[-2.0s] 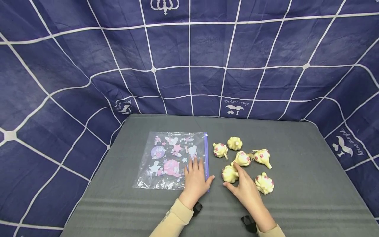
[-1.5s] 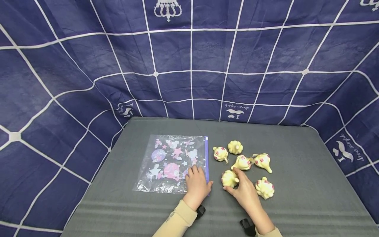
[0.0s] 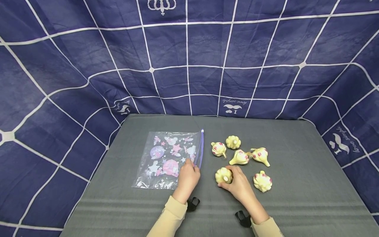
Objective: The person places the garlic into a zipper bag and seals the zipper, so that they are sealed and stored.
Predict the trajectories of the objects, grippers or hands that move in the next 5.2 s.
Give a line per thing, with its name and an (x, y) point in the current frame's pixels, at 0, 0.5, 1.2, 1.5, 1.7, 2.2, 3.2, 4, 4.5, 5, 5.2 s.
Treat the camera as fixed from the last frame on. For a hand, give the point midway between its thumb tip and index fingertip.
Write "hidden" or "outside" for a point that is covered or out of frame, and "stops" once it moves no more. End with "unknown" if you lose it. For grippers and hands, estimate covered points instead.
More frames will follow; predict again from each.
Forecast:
garlic bulb: (223, 176) (218, 166) (203, 148) (199, 148) (198, 148) (200, 149) (196, 151) (185, 148) stops
right hand: (222, 178) (217, 167) (202, 148) (197, 148) (196, 149) (198, 149) (192, 152) (188, 154) (191, 151) (206, 153) (214, 155)

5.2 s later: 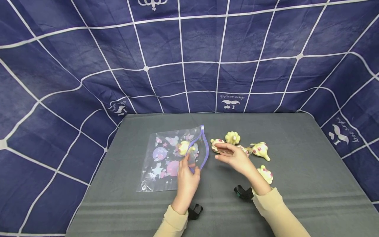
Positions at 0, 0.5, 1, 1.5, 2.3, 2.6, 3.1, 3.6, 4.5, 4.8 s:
garlic bulb: (266, 175) (266, 175) (266, 175) (263, 175) (263, 175) (262, 175) (257, 172) (236, 159) (207, 146) (203, 148)
right hand: (214, 152) (238, 156) (258, 161) (259, 171) (258, 177) (259, 176) (253, 174) (233, 161) (203, 148) (200, 149)

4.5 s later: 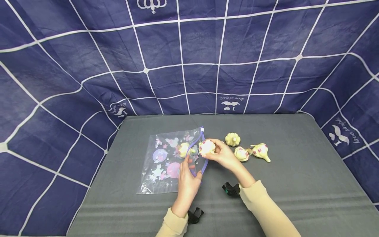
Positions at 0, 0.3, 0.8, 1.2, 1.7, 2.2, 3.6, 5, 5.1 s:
garlic bulb: (207, 147) (203, 150) (202, 152) (198, 154) (195, 154) (190, 152) stops
right hand: (203, 149) (200, 150) (198, 153) (195, 155) (191, 156) (190, 158) (218, 152) (260, 149) (262, 148)

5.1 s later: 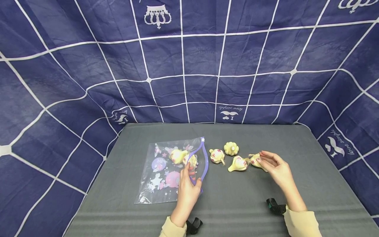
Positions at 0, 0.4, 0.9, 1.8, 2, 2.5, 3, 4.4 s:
garlic bulb: (256, 161) (258, 160) (258, 160) (259, 161) (263, 161) (262, 156) (250, 148) (204, 162)
right hand: (260, 158) (262, 158) (258, 159) (260, 161) (263, 161) (264, 156) (251, 149) (203, 162)

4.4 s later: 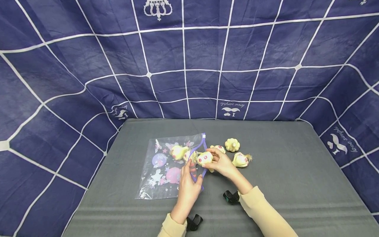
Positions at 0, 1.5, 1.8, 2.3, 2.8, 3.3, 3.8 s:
garlic bulb: (205, 159) (191, 159) (186, 159) stops
right hand: (203, 159) (190, 160) (189, 159) (188, 160) (201, 156) (219, 152) (236, 149)

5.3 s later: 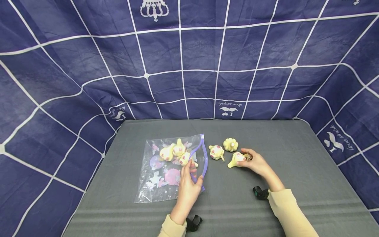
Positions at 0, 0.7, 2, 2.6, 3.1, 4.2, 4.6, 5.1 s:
garlic bulb: (239, 159) (239, 160) (227, 154) (212, 154) (206, 155) (198, 161) (196, 162) (186, 160)
right hand: (239, 157) (237, 160) (225, 154) (210, 154) (204, 155) (197, 162) (193, 163) (189, 163)

